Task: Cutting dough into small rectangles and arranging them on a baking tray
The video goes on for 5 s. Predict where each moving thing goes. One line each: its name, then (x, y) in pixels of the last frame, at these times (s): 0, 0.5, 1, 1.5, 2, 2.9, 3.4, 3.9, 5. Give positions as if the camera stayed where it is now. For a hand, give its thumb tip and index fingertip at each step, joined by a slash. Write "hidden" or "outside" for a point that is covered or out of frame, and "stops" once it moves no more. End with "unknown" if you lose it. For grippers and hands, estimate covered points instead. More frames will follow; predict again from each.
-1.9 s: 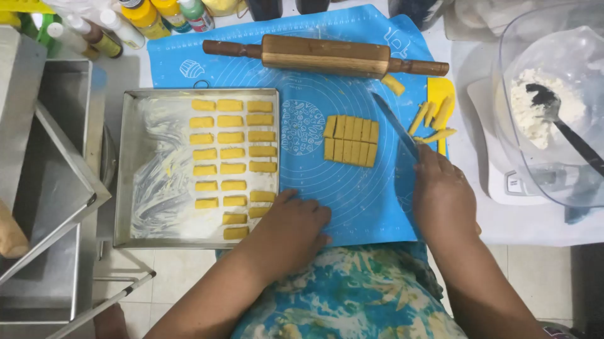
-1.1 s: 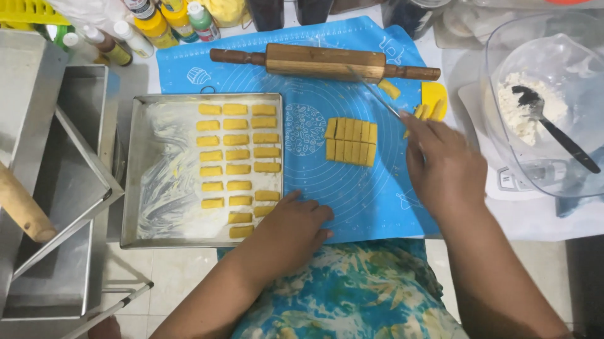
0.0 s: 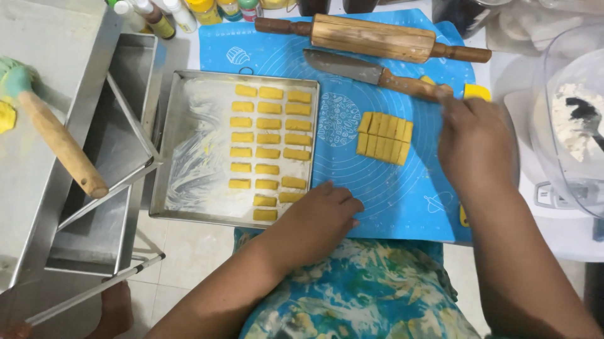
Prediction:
yellow spatula: (477, 94) (488, 148) (506, 137) (465, 194) (444, 193) (413, 175) (409, 187) (388, 203) (377, 203)
small dough rectangle: (403, 153) (403, 153) (403, 153) (403, 153) (403, 153) (403, 153) (398, 163) (375, 184) (380, 185)
small dough rectangle: (395, 152) (395, 152) (395, 152) (395, 152) (395, 152) (395, 152) (390, 162) (366, 186) (366, 183)
small dough rectangle: (387, 150) (387, 150) (387, 150) (387, 150) (387, 150) (387, 150) (380, 161) (358, 186) (358, 185)
small dough rectangle: (379, 148) (379, 148) (379, 148) (379, 148) (379, 148) (379, 148) (371, 159) (350, 187) (350, 187)
small dough rectangle: (371, 146) (371, 146) (371, 146) (371, 146) (371, 146) (371, 146) (362, 158) (342, 188) (342, 189)
left hand: (358, 222)/(358, 209) (359, 223)/(362, 196) (360, 225)/(363, 191) (362, 224)/(363, 191) (361, 224)/(363, 191) (361, 224)/(364, 191) (333, 174)/(342, 163) (331, 167)/(341, 146) (332, 172)/(347, 155)
right hand: (451, 115)/(441, 98) (471, 195)/(484, 172) (503, 199)/(507, 168) (502, 239)/(493, 215) (480, 230)/(469, 213) (439, 211)/(434, 189) (437, 221)/(433, 199) (430, 230)/(419, 209) (379, 194)/(381, 175)

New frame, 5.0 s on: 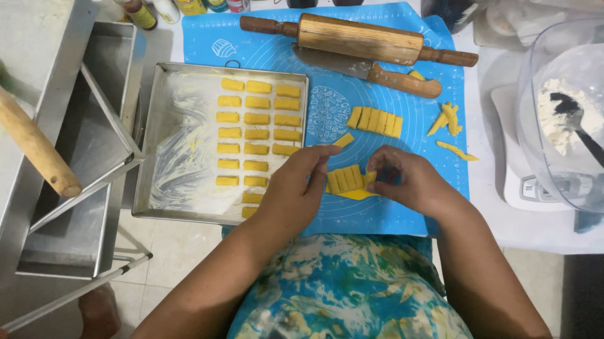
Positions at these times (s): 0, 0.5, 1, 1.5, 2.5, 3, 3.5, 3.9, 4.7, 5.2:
small dough rectangle: (370, 178) (370, 172) (362, 176) (358, 183) (223, 195) (217, 198) (223, 198) stops
small dough rectangle: (343, 141) (343, 141) (343, 141) (343, 141) (343, 141) (343, 141) (343, 141) (341, 134) (316, 160) (280, 209)
left hand: (322, 165)/(337, 148) (364, 183)/(363, 160) (356, 176)/(358, 167) (351, 184)/(350, 169) (184, 180)/(193, 169) (189, 181)/(197, 170) (206, 165)/(216, 155) (217, 151)/(227, 139) (205, 152)/(212, 141) (201, 158)/(207, 148)
right hand: (369, 187)/(371, 168) (370, 179)/(374, 159) (370, 174)/(367, 162) (358, 189)/(349, 171) (228, 198)/(232, 190) (225, 199)/(226, 192) (346, 144)/(341, 139) (346, 137)/(345, 131) (324, 169)/(316, 147) (281, 216)/(281, 206)

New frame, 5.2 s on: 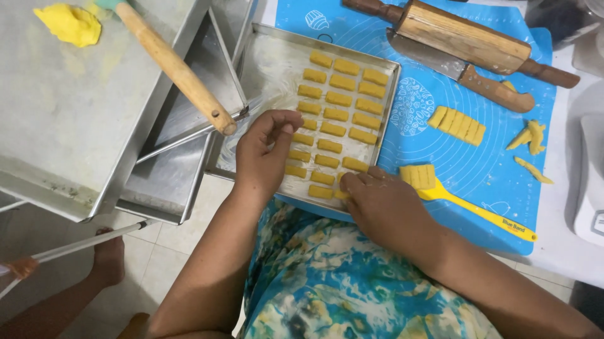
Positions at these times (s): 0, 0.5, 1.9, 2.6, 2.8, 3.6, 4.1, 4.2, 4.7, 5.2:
small dough rectangle: (430, 176) (430, 176) (374, 139) (351, 149) (351, 149) (356, 162) stops
small dough rectangle: (423, 177) (423, 177) (423, 177) (423, 177) (423, 177) (423, 177) (429, 173) (433, 172) (396, 146) (340, 128)
left hand: (287, 126)/(298, 118) (291, 124)/(302, 115) (386, 141)/(378, 116) (311, 110)/(306, 86) (311, 113)/(305, 89) (316, 110)/(316, 89) (363, 137)/(364, 117) (384, 155)/(388, 136) (390, 141)/(384, 120) (290, 122)/(299, 106)
right hand: (347, 200)/(347, 191) (469, 145)/(452, 134) (382, 156)/(384, 132) (357, 155)/(356, 143) (357, 155)/(357, 148) (422, 198)/(414, 158) (426, 189)/(422, 163) (428, 190)/(426, 163) (394, 169)/(391, 134) (344, 138)/(341, 120)

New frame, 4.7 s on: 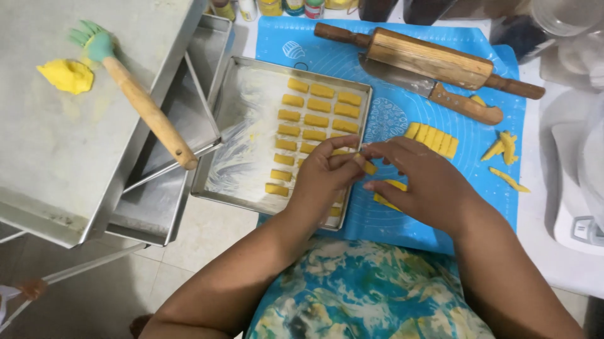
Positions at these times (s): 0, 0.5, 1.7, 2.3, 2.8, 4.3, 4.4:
small dough rectangle: (366, 165) (315, 150) (275, 204) stops
small dough rectangle: (391, 192) (391, 192) (391, 192) (393, 193) (405, 187) (273, 79) (271, 78)
left hand: (362, 160)/(358, 139) (269, 146)/(277, 132) (254, 153)/(264, 141) (327, 161)/(341, 150) (383, 180)/(391, 160) (258, 149)/(248, 130) (258, 149)/(250, 129)
right hand: (365, 186)/(362, 153) (319, 159)/(315, 143) (414, 140)/(402, 134) (397, 207)/(392, 181) (405, 200)/(404, 172) (283, 83)/(279, 68) (283, 81)/(276, 68)

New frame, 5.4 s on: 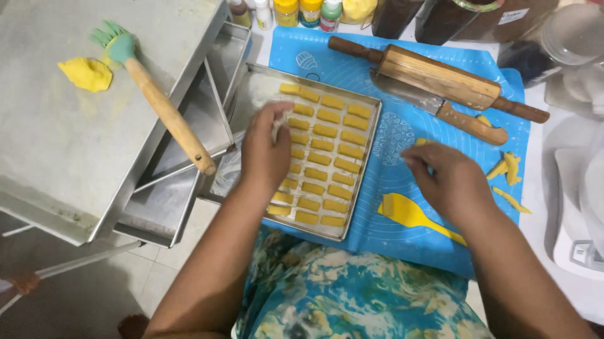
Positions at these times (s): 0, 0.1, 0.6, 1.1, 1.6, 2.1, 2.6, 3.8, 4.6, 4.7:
small dough rectangle: (388, 204) (388, 204) (388, 204) (388, 204) (388, 204) (388, 204) (388, 204) (388, 202) (272, 78) (258, 78)
left hand: (281, 128)/(290, 107) (278, 111)/(292, 84) (282, 97)/(294, 83) (280, 97)/(296, 84) (284, 93)/(296, 83) (277, 88)/(288, 83) (284, 97)/(298, 86) (286, 158)/(296, 148) (251, 165)/(263, 156) (253, 167)/(263, 157)
right hand: (408, 161)/(403, 153) (421, 180)/(415, 172) (479, 197)/(473, 194) (480, 200)/(476, 195) (480, 202)/(475, 198) (480, 204)/(476, 199) (466, 207)/(458, 202) (390, 212)/(386, 194) (277, 84)/(276, 56) (262, 81)/(259, 60)

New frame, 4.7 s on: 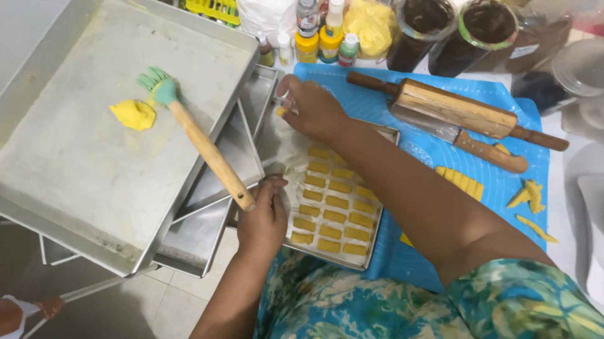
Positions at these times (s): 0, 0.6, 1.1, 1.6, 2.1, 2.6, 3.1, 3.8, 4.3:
small dough rectangle: (478, 191) (478, 191) (478, 191) (478, 191) (480, 193) (487, 194) (458, 212) (451, 218) (434, 210)
left hand: (275, 195)/(286, 185) (276, 190)/(288, 183) (283, 190)/(293, 182) (357, 198)/(373, 192) (396, 208)/(412, 201) (435, 211)/(447, 201) (450, 206)/(446, 198) (442, 217)/(437, 206) (424, 210)/(417, 197)
right hand: (284, 114)/(283, 95) (281, 118)/(281, 104) (442, 105)/(437, 102) (470, 208)/(477, 177) (474, 205)/(482, 184) (488, 202)/(496, 178) (457, 226)/(458, 195) (450, 219)/(448, 207) (431, 217)/(433, 197)

